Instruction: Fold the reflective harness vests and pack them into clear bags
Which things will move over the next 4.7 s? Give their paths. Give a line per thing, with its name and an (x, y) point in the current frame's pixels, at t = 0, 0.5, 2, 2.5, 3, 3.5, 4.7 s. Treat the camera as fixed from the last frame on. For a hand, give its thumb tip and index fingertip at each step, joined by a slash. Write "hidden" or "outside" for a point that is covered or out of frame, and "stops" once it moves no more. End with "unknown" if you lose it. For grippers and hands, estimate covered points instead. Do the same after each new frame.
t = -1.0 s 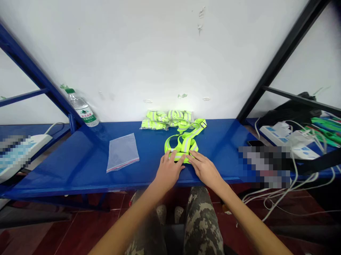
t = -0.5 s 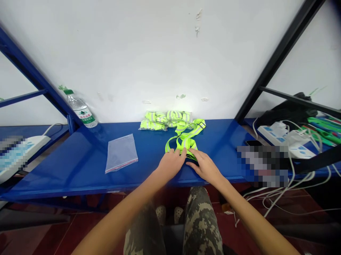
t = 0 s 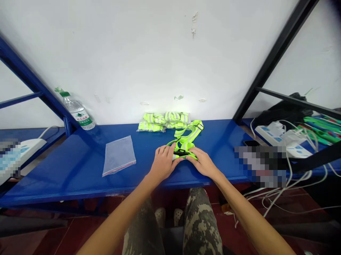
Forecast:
left hand: (183, 159)/(177, 145) (181, 148)/(181, 147) (182, 147)/(178, 142) (186, 150)/(183, 146) (181, 146)/(179, 145) (180, 147)/(178, 146) (181, 142)/(179, 145)
right hand: (187, 156)/(186, 155) (190, 150)/(190, 151) (192, 161)/(183, 155) (191, 152)/(188, 149) (189, 147)/(185, 147) (183, 166)/(182, 150) (182, 144)/(183, 146)

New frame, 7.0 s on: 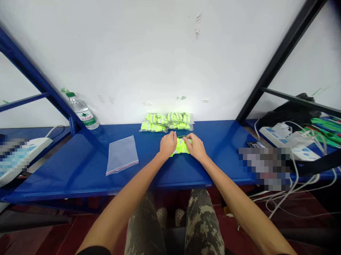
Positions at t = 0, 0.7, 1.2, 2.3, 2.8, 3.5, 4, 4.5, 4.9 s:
neon yellow reflective harness vest: (181, 146) (185, 147) (189, 147) (187, 144) (184, 143) (167, 148) stops
clear zip bag: (122, 155) (122, 155) (122, 155) (122, 155) (122, 155) (122, 155) (117, 157) (122, 154) (138, 146)
left hand: (176, 133)/(176, 138) (187, 143)/(185, 136) (194, 154)/(191, 135) (190, 157)/(181, 132) (175, 148)/(177, 133) (162, 163)/(159, 140) (144, 165)/(146, 153) (145, 158)/(146, 147) (154, 150)/(154, 137)
right hand: (184, 138)/(185, 139) (184, 137)/(183, 141) (188, 133)/(189, 137) (183, 143)/(185, 137) (178, 146)/(181, 137) (164, 153)/(168, 144) stops

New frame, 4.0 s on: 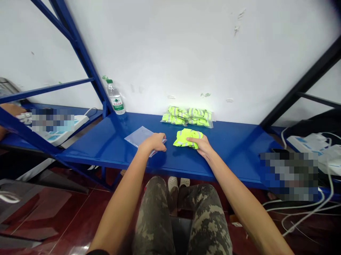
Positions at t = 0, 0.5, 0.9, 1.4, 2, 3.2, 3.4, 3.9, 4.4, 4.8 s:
neon yellow reflective harness vest: (188, 138) (188, 138) (188, 139) (188, 139) (197, 135) (191, 136) (192, 136) (196, 136) (198, 136) (199, 135)
clear zip bag: (142, 139) (145, 137) (159, 133) (164, 131) (167, 126) (168, 124) (167, 122) (176, 127) stops
left hand: (164, 149)/(166, 140) (165, 144)/(166, 135) (174, 139)/(175, 127) (180, 131)/(173, 118) (187, 136)/(184, 118) (188, 127)/(186, 119) (187, 131)/(186, 120) (186, 136)/(191, 128) (191, 141)/(194, 123) (189, 140)/(194, 122)
right hand: (187, 140)/(191, 133) (188, 140)/(190, 134) (187, 141)/(189, 133) (187, 140)/(191, 133) (193, 133)/(198, 131) (188, 139)/(192, 131) (190, 138)/(194, 130) (194, 135)/(200, 130) (195, 134)/(201, 130) (199, 132)/(204, 130)

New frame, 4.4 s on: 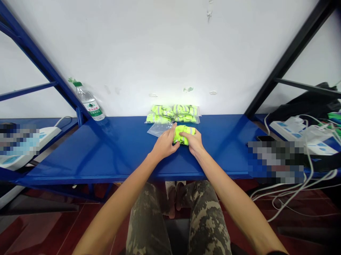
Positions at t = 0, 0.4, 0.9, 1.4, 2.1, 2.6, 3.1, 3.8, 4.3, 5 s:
neon yellow reflective harness vest: (184, 135) (185, 134) (188, 132) (187, 131) (184, 127) (181, 129) (184, 125) (179, 127) (177, 125) (175, 127)
clear zip bag: (160, 129) (163, 128) (162, 129) (164, 129) (165, 128) (162, 128) (170, 126) (168, 127) stops
left hand: (178, 142)/(178, 122) (175, 140)/(178, 121) (184, 137)/(181, 122) (178, 139)/(178, 122) (175, 135)/(176, 121) (175, 129)/(174, 117) (187, 136)/(187, 122) (181, 133)/(175, 119) (180, 129)/(179, 128) (180, 132)/(177, 133)
right hand: (181, 133)/(186, 129) (184, 131)/(189, 128) (186, 130)/(191, 127) (184, 130)/(190, 126) (181, 128)/(186, 123) (179, 130)/(184, 123) (187, 123)/(191, 123) (183, 127)/(185, 121) (185, 121)/(183, 124) (182, 131)/(185, 127)

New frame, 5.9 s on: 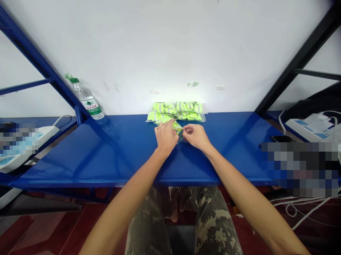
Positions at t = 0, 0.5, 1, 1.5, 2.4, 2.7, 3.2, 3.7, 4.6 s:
neon yellow reflective harness vest: (173, 127) (170, 125) (170, 126) (169, 126) (177, 127) (195, 122) (187, 131) (182, 134) (186, 137)
clear zip bag: (171, 128) (170, 127) (171, 127) (170, 127) (177, 128) (196, 122) (187, 130) (182, 133) (187, 136)
left hand: (173, 130)/(175, 120) (178, 134)/(181, 124) (182, 140)/(182, 130) (177, 138)/(179, 129) (178, 128)/(180, 121) (201, 140)/(205, 110) (189, 113)/(186, 103) (184, 112)/(181, 103) (182, 112)/(179, 105)
right hand: (183, 133)/(181, 131) (188, 138)/(181, 131) (187, 138)/(183, 136) (186, 142)/(180, 134) (191, 130)/(187, 130) (209, 114)/(206, 116) (205, 115)/(205, 119) (198, 120)/(198, 123) (200, 121)/(199, 124)

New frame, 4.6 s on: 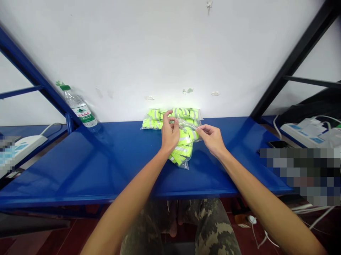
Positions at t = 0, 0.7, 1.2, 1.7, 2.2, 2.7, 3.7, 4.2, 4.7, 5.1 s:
neon yellow reflective harness vest: (182, 146) (183, 149) (187, 153) (188, 154) (188, 155) (187, 153) (190, 145) (179, 137) (190, 138) (186, 135)
clear zip bag: (183, 145) (184, 147) (187, 151) (189, 153) (189, 154) (187, 153) (190, 144) (180, 136) (191, 139) (188, 135)
left hand: (177, 120)/(174, 112) (181, 122)/(176, 114) (187, 126)/(182, 117) (190, 127)/(183, 117) (189, 128)/(181, 117) (187, 126)/(180, 118) (197, 124)/(192, 112) (174, 115)/(166, 104) (195, 119)/(186, 109) (187, 138)/(186, 125)
right hand: (195, 129)/(195, 131) (194, 130)/(194, 131) (194, 134)/(194, 135) (194, 134)/(195, 136) (194, 132)/(195, 135) (194, 133)/(195, 136) (200, 126)/(201, 131) (198, 128)/(204, 137) (195, 131)/(203, 129) (196, 133)/(204, 122)

